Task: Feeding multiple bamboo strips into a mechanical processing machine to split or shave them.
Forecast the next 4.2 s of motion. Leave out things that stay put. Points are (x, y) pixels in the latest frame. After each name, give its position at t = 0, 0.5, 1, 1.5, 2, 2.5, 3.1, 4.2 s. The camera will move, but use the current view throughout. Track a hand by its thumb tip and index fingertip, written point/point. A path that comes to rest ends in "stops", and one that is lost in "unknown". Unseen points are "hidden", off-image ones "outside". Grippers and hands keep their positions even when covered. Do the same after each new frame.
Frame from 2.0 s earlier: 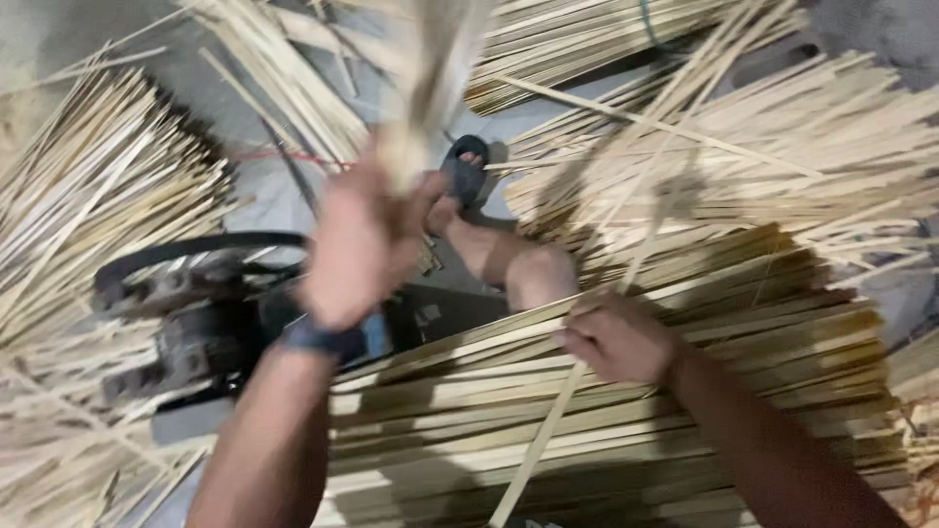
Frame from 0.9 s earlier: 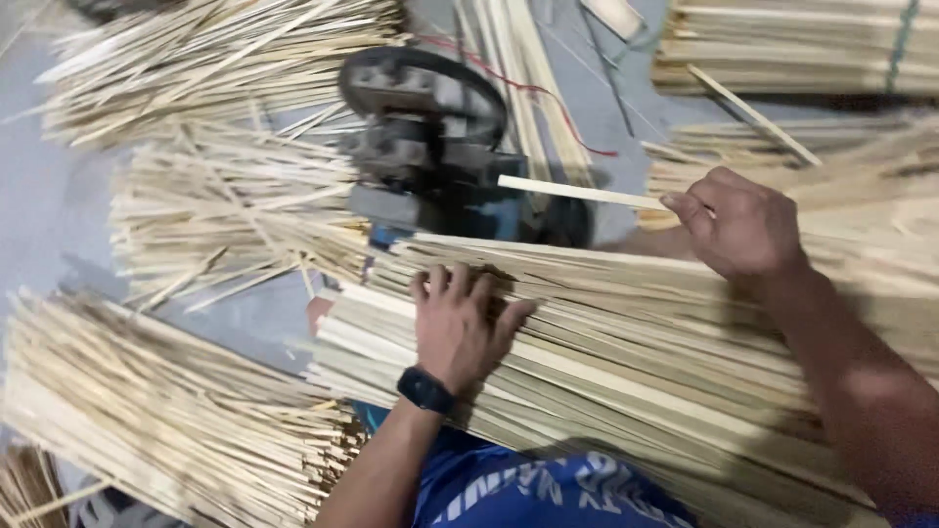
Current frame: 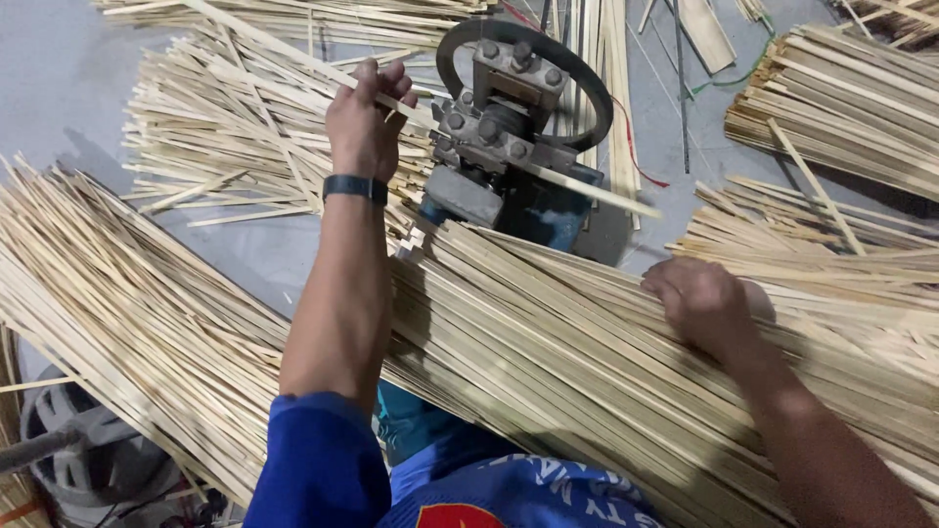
long flat bamboo strip: (403, 110) (208, 27) hidden hidden hidden hidden hidden hidden
long flat bamboo strip: hidden (691, 237) (501, 166) (252, 52) hidden hidden hidden hidden
long flat bamboo strip: hidden hidden hidden (717, 267) (593, 209) (301, 73) hidden hidden
long flat bamboo strip: hidden hidden hidden hidden hidden hidden (640, 235) (356, 95)
bunch of shaved bamboo strips: hidden hidden (342, 51) (322, 49) (248, 60) (290, 55) (304, 34) (306, 63)
left hand: (361, 63)/(372, 69) (290, 59)/(308, 46) (382, 74)/(397, 88) (345, 67)/(368, 78) (321, 60)/(269, 46) (365, 76)/(360, 75) (348, 42)/(367, 56) (336, 56)/(355, 75)
right hand: (649, 288)/(646, 285) (694, 236)/(692, 232) (618, 287)/(622, 270) (733, 267)/(727, 262) (618, 283)/(619, 267) (664, 292)/(664, 280) (664, 253)/(667, 244) (649, 307)/(650, 297)

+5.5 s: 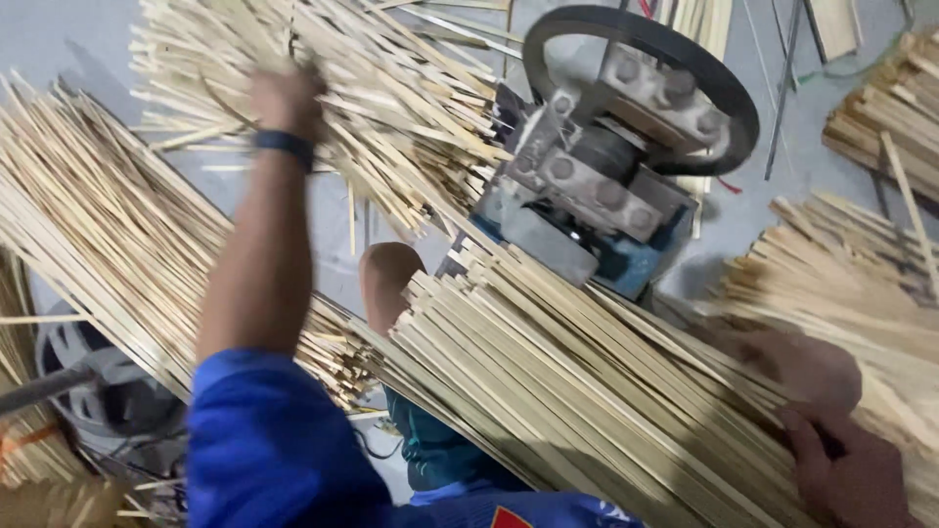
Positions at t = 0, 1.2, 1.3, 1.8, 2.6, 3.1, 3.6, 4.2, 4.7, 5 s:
bunch of shaved bamboo strips: (286, 44) (159, 122) (112, 151) outside outside outside hidden hidden hidden hidden
long flat bamboo strip: hidden hidden hidden hidden hidden hidden (829, 398) (776, 346) (758, 328) (735, 312)
left hand: (314, 57)/(285, 68) outside outside (335, 144)/outside (785, 458)/(891, 401) (738, 405)/(745, 330) (717, 427)/(721, 401) (437, 213)/(427, 200) (388, 117)/(386, 104) (385, 108)/(389, 96)
right hand: (791, 419)/(795, 418) (776, 419)/(781, 411) (767, 436)/(768, 432) (844, 463)/(881, 432) outside outside (836, 413)/(833, 401) (757, 333)/(749, 326) (763, 336)/(755, 326) (740, 313)/(730, 310)

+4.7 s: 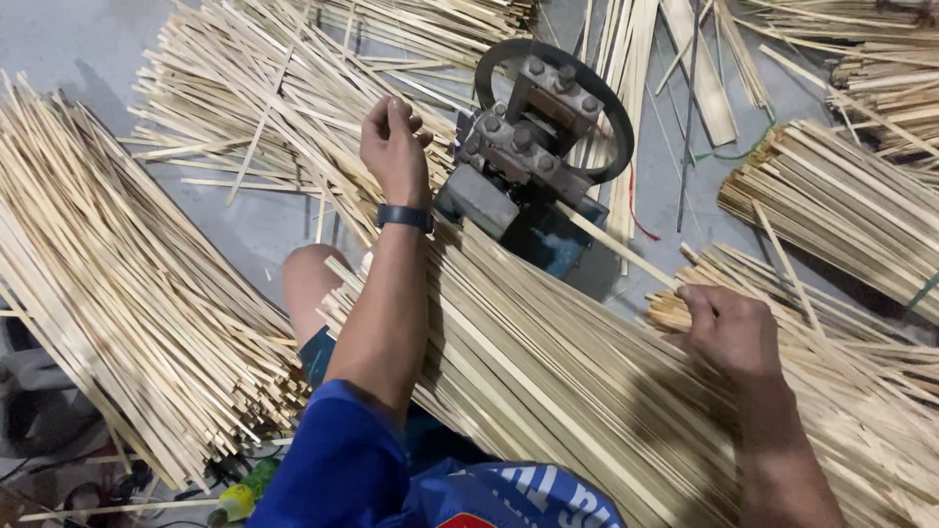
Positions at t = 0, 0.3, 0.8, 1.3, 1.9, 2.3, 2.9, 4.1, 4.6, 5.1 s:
long flat bamboo strip: (675, 285) (658, 274) (617, 244) (427, 83) (423, 74) (402, 62) hidden hidden hidden hidden
long flat bamboo strip: hidden hidden hidden hidden (669, 333) (700, 330) (694, 282) (689, 264) hidden hidden
left hand: (397, 100)/(396, 97) (396, 89)/(400, 89) (405, 80)/(424, 86) (429, 70)/(442, 57) (424, 56)/(444, 69) (421, 52)/(435, 55) (298, 41)/(316, 46) (736, 278)/(724, 267) (756, 340)/(753, 328) (707, 199)/(738, 194)
right hand: (678, 287)/(675, 286) (661, 271)/(656, 276) (661, 277)/(666, 275) (649, 318)/(647, 311) (664, 334)/(663, 328) (700, 334)/(699, 317) (693, 290)/(690, 283) outside unknown

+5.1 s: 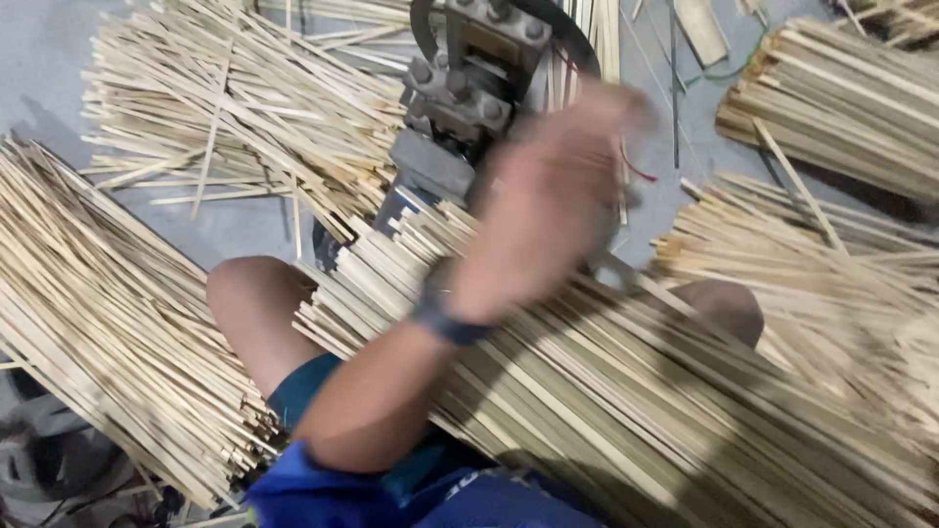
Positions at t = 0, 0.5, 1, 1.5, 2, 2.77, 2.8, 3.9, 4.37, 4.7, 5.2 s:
long flat bamboo strip: hidden (659, 250) (412, 142) (296, 72) hidden hidden hidden hidden hidden hidden hidden
long flat bamboo strip: hidden hidden hidden (700, 283) (523, 189) (334, 94) (334, 97) hidden hidden hidden hidden
long flat bamboo strip: hidden hidden hidden hidden hidden (728, 273) (727, 276) (340, 86) hidden hidden hidden
long flat bamboo strip: hidden hidden hidden hidden hidden hidden hidden (696, 301) (552, 192) (407, 120) (325, 87)
left hand: (605, 151)/(641, 137) (251, 70)/(283, 89) (276, 69)/(314, 75) (302, 69)/(333, 67) (295, 64)/(323, 84) (286, 59)/(321, 60) (273, 62)/(311, 63) (308, 57)/(333, 61) (288, 55)/(313, 71) (309, 54)/(332, 59) (289, 56)/(319, 61)

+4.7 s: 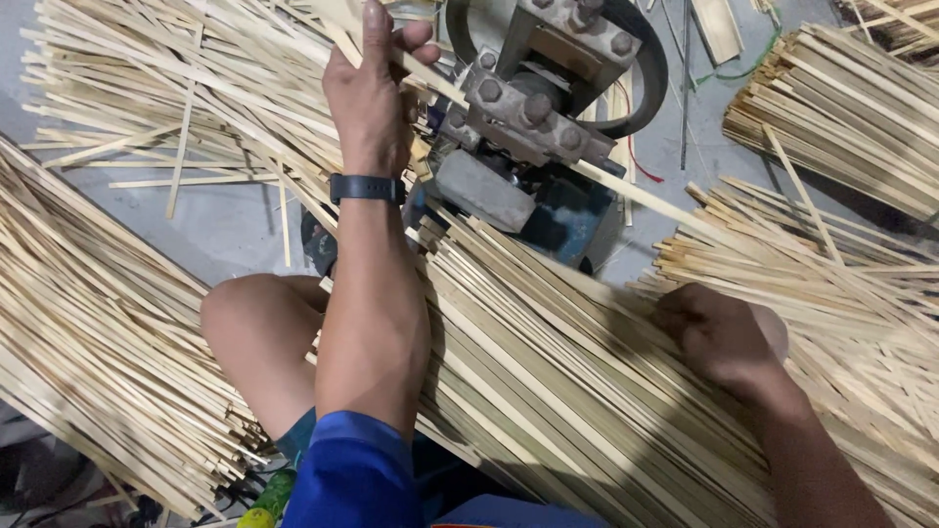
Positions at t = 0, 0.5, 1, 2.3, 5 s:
long flat bamboo strip: (469, 106) (375, 54) hidden hidden hidden
long flat bamboo strip: hidden (732, 275) (592, 181) hidden hidden
bunch of shaved bamboo strips: (340, 32) (314, 24) (340, 25) outside (346, 31)
left hand: (371, 14)/(385, 21) (342, 12)/(368, 21) (381, 8)/(382, 24) outside (400, 13)/(389, 42)
right hand: (665, 317)/(662, 305) (763, 286)/(753, 284) (659, 298)/(654, 282) (732, 289)/(726, 277) outside

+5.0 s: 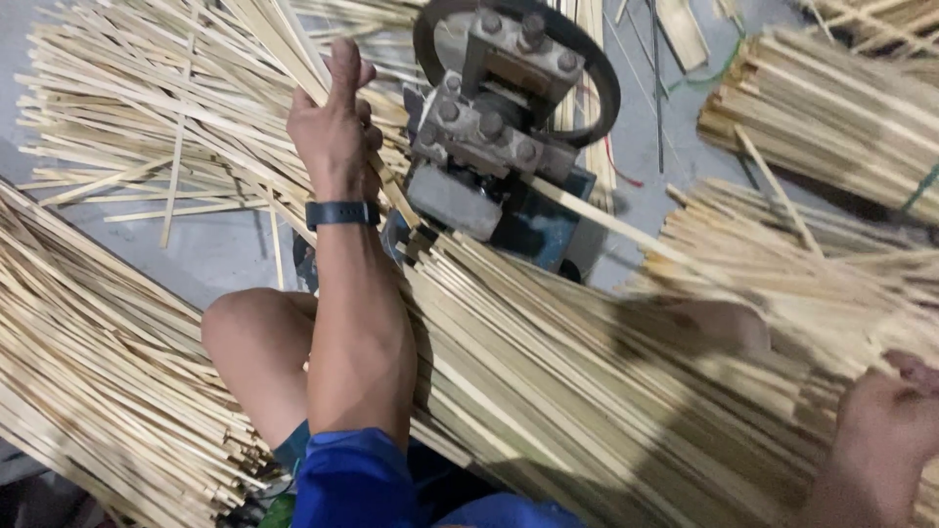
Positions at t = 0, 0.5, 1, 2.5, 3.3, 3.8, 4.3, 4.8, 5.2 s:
long flat bamboo strip: (719, 279) (724, 257) hidden hidden hidden hidden hidden hidden hidden
long flat bamboo strip: hidden hidden hidden (723, 330) (680, 247) (508, 174) (351, 85) hidden hidden
long flat bamboo strip: hidden hidden hidden hidden hidden hidden hidden (755, 301) (605, 218)
bunch of shaved bamboo strips: (298, 59) (292, 54) (293, 59) (282, 61) (292, 71) (310, 69) (303, 58) (251, 67) (298, 62)
left hand: (345, 40)/(343, 66) (332, 40)/(340, 71) (328, 44)/(346, 77) (301, 45)/(330, 53) (342, 48)/(347, 75) (330, 47)/(352, 60) (322, 46)/(347, 58) (275, 45)/(306, 80) (338, 46)/(347, 75)
right hand: (937, 377)/(924, 362) (922, 340)/(891, 316) unknown

